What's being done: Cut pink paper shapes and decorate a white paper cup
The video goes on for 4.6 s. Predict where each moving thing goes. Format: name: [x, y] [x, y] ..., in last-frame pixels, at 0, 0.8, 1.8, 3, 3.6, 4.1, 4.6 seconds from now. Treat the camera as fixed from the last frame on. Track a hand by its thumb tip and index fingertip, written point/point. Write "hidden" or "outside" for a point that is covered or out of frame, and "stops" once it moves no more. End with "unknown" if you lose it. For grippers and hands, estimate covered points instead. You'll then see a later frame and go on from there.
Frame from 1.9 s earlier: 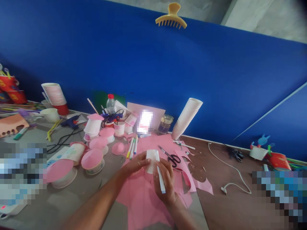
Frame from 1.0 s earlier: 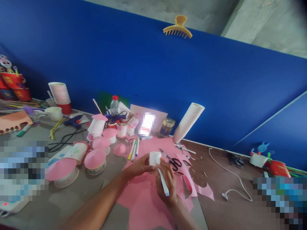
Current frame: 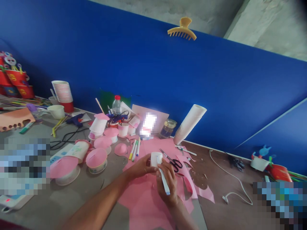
white marker with blue end: [165, 182] [165, 183] [170, 182] [166, 185] [165, 182] [168, 184] [174, 180]
right hand: [160, 172]/[158, 166] [161, 173]/[158, 168] [164, 172]/[161, 167] [161, 175]/[157, 170] [160, 173]/[157, 168] [163, 174]/[158, 169] [168, 170]/[165, 167]

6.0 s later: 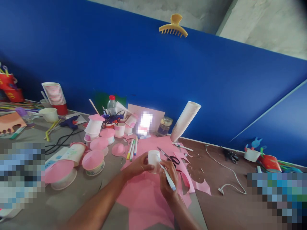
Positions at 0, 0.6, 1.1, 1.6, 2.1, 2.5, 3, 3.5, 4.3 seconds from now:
white marker with blue end: [169, 179] [170, 180] [170, 166] [167, 165] [162, 169] [164, 182] stops
right hand: [163, 169]/[160, 165] [163, 170]/[160, 167] [165, 162]/[167, 154] [159, 164]/[166, 154] [157, 168]/[162, 157] [159, 177]/[158, 165] [159, 174]/[158, 166] stops

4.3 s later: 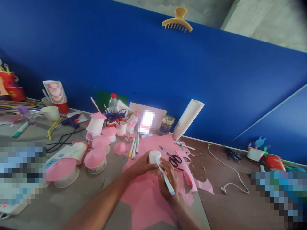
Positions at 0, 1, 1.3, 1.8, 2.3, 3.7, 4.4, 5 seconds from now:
white marker with blue end: [167, 181] [172, 176] [173, 176] [167, 180] [167, 180] [170, 180] [174, 176] [172, 178]
right hand: [162, 172]/[160, 166] [167, 167]/[165, 164] [166, 168]/[164, 165] [161, 172]/[159, 166] [161, 171]/[158, 166] [163, 170]/[161, 165] [168, 166]/[165, 163] [165, 169]/[163, 165]

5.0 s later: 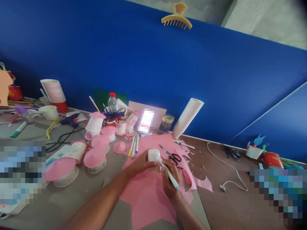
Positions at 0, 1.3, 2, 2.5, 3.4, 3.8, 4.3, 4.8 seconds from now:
white marker with blue end: [171, 177] [166, 166] [166, 165] [170, 178] [165, 174] stops
left hand: [158, 163]/[157, 153] [154, 160]/[155, 147] [162, 166]/[163, 154] [159, 164]/[158, 151] stops
right hand: [165, 168]/[163, 164] [160, 163]/[162, 153] [161, 163]/[166, 153] [164, 171]/[164, 161] [160, 168]/[159, 160] stops

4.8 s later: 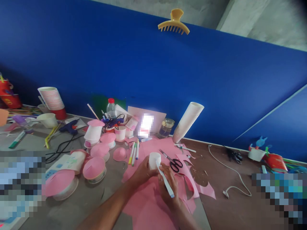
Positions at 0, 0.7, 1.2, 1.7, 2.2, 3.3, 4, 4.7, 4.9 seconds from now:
white marker with blue end: [167, 184] [167, 184] [169, 183] [169, 182] [172, 179] [168, 184] [171, 182] [170, 184] [169, 184]
right hand: [162, 176]/[161, 169] [162, 176]/[160, 169] [163, 176]/[162, 168] [163, 174]/[162, 168] [167, 172]/[165, 167] [162, 177]/[161, 170] stops

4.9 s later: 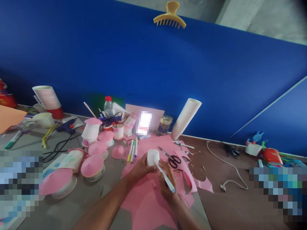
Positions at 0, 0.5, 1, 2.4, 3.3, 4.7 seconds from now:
white marker with blue end: [167, 180] [169, 177] [171, 178] [169, 168] [166, 184] [170, 180]
left hand: [159, 168]/[156, 158] [159, 167]/[156, 157] [158, 167]/[157, 156] [156, 162]/[154, 151] [156, 162]/[156, 157] [154, 162]/[155, 150]
right hand: [161, 172]/[159, 166] [164, 170]/[161, 164] [165, 170]/[163, 164] [161, 166]/[166, 156] [160, 181]/[159, 167] [163, 172]/[162, 168]

